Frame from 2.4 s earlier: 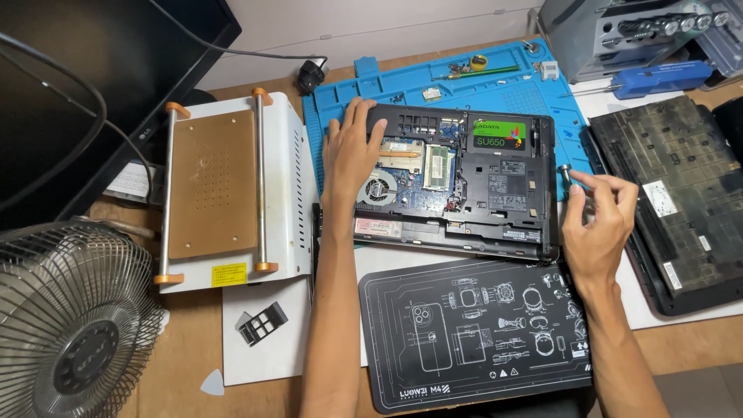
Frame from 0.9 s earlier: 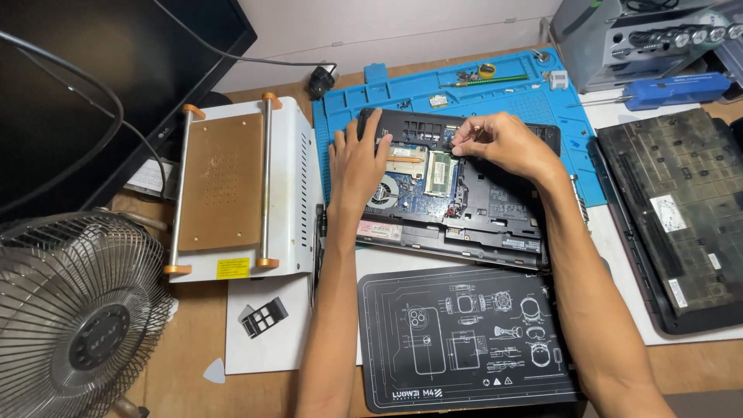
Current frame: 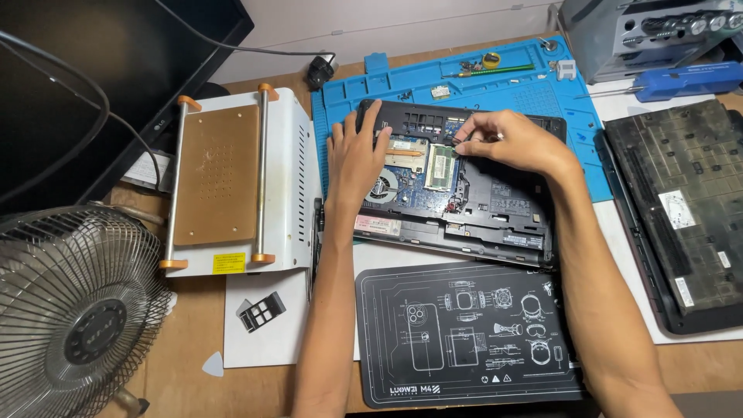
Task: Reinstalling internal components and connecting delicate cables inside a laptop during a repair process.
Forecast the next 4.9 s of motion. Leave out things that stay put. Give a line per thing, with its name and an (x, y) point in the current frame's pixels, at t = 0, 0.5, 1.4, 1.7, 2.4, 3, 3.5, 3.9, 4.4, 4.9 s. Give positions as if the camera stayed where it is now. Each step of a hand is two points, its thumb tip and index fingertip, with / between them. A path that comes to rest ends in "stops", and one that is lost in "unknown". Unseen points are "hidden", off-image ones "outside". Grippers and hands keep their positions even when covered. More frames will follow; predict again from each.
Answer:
thin black antenna wires: (457, 154) (467, 159) (470, 170) (470, 170) (489, 182) (462, 176) (465, 174) (449, 177) (443, 175) (447, 166)
left hand: (386, 128)/(377, 102) (386, 128)/(377, 104) (384, 131)/(377, 103) (385, 131)/(377, 104) (481, 206)/(471, 200) (449, 188)/(446, 191) (457, 194)/(455, 196) (459, 197)/(457, 197) (466, 200)/(463, 199) (461, 207)/(455, 201)
right hand: (462, 153)/(459, 144) (471, 148)/(481, 154) (512, 136)/(514, 115) (510, 141)/(510, 120) (508, 191)/(502, 204) (489, 158)/(494, 172) (485, 161)/(484, 172) (468, 198)/(469, 199) (472, 196)/(477, 197) (480, 189)/(471, 179)

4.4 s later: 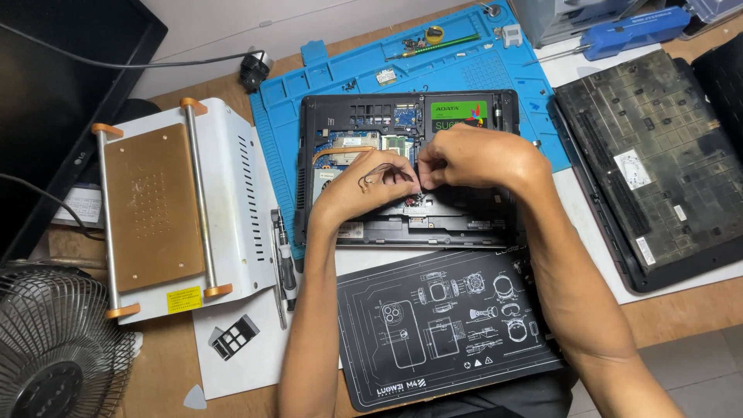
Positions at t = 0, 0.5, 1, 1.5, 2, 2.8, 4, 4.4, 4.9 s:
thin black antenna wires: (395, 171) (399, 161) (400, 162) (411, 161) (405, 161) (420, 166) (419, 171) (424, 171) (431, 167)
right hand: (429, 188)/(435, 187) (436, 180)/(427, 168) (416, 182)/(410, 164) (422, 181)/(425, 175) (424, 180)/(435, 175) (429, 174)/(433, 177) (431, 191)/(436, 184) (427, 184)/(433, 178) (433, 184)/(448, 179)

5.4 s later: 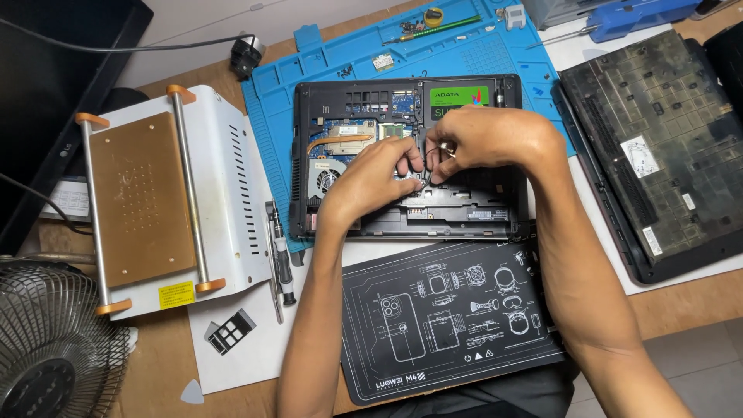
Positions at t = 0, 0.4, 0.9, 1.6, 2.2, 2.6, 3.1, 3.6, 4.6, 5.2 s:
thin black antenna wires: (431, 157) (429, 152) (426, 152) (419, 151) (423, 152) (421, 154) (423, 152) (421, 146) (402, 154) (397, 153)
right hand: (429, 187)/(441, 172) (435, 180)/(451, 166) (431, 165)/(447, 163) (434, 163)/(441, 163) (429, 160)/(429, 156) (428, 174)/(438, 167) (433, 169)/(441, 171) (423, 165)/(426, 164) (428, 184)/(444, 179) (427, 186)/(444, 179)

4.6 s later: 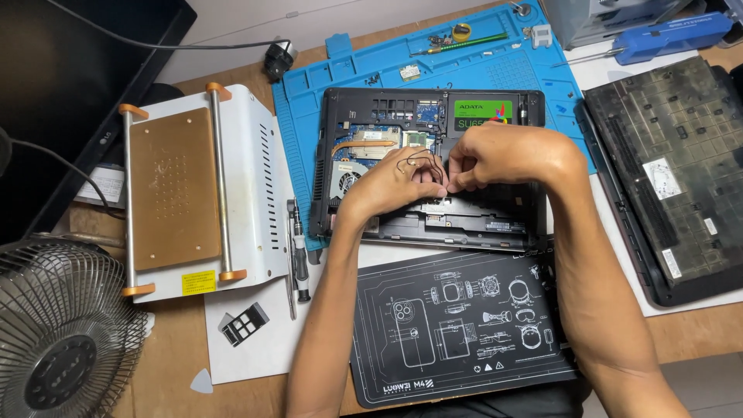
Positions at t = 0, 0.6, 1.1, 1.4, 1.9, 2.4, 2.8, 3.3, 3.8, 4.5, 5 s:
right hand: (450, 191)/(466, 187) (449, 192)/(466, 186) (450, 190)/(466, 185) (450, 186)/(463, 184) (458, 178)/(458, 182) (457, 178)/(457, 181) (454, 177)/(456, 181) (449, 179)/(455, 178) (447, 184)/(457, 181) (444, 179)/(448, 177) (444, 178)/(451, 175)

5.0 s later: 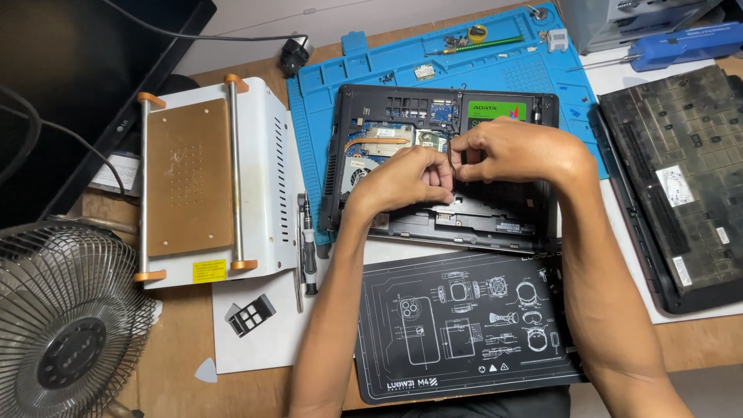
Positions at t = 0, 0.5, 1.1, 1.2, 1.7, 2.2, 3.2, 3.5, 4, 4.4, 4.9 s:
thin black antenna wires: (448, 153) (441, 153) (438, 152) (437, 152) (431, 160) (433, 160) (442, 147) (444, 141) (446, 138) (445, 148) (445, 138)
left hand: (449, 201)/(449, 194) (453, 193)/(450, 187) (454, 190)/(445, 183) (455, 191)/(446, 185) (455, 191)/(446, 191) (455, 191)/(444, 191) (435, 123)/(448, 125) (430, 118)/(442, 114) (439, 128)/(450, 131) (434, 144)/(437, 156) (440, 135)/(447, 135)
right hand: (456, 177)/(462, 175) (455, 176)/(457, 176) (454, 176)/(454, 172) (454, 177)/(456, 173) (454, 190)/(465, 187) (454, 186)/(464, 186) (442, 141)/(452, 167) (443, 144)/(450, 168) (448, 127)/(458, 155) (446, 135)/(460, 161) (451, 130)/(462, 157)

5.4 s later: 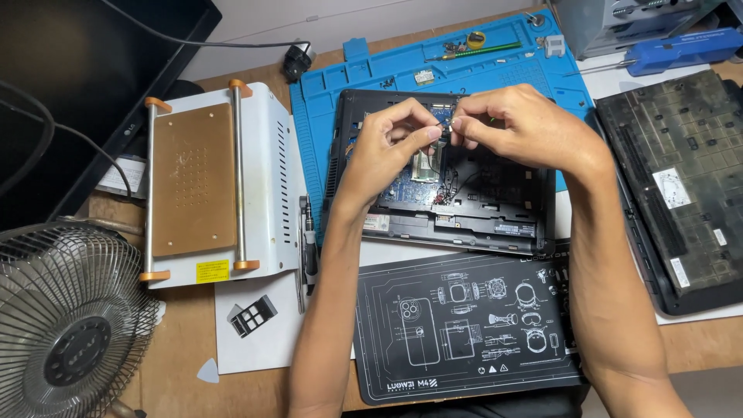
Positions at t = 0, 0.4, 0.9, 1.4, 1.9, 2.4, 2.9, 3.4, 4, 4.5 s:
thin black antenna wires: (447, 139) (441, 143) (439, 152) (446, 157) (444, 145) (449, 146) (452, 153) (450, 153) (440, 157) (444, 156)
left hand: (440, 130)/(443, 130) (434, 139)/(440, 141) (420, 121)/(416, 125) (418, 117)/(416, 123) (440, 134)/(445, 138) (441, 132)/(446, 133) (449, 143)/(456, 133) (458, 169)/(454, 178) (465, 178)/(457, 182) (466, 179)/(462, 178)
right hand: (454, 124)/(458, 144) (442, 131)/(453, 154) (462, 119)/(466, 144) (468, 120)/(481, 150) (445, 138)/(441, 147) (456, 142)/(450, 142) (458, 150)/(449, 148) (457, 137)/(448, 117) (458, 157)/(461, 161) (457, 153)/(464, 155)

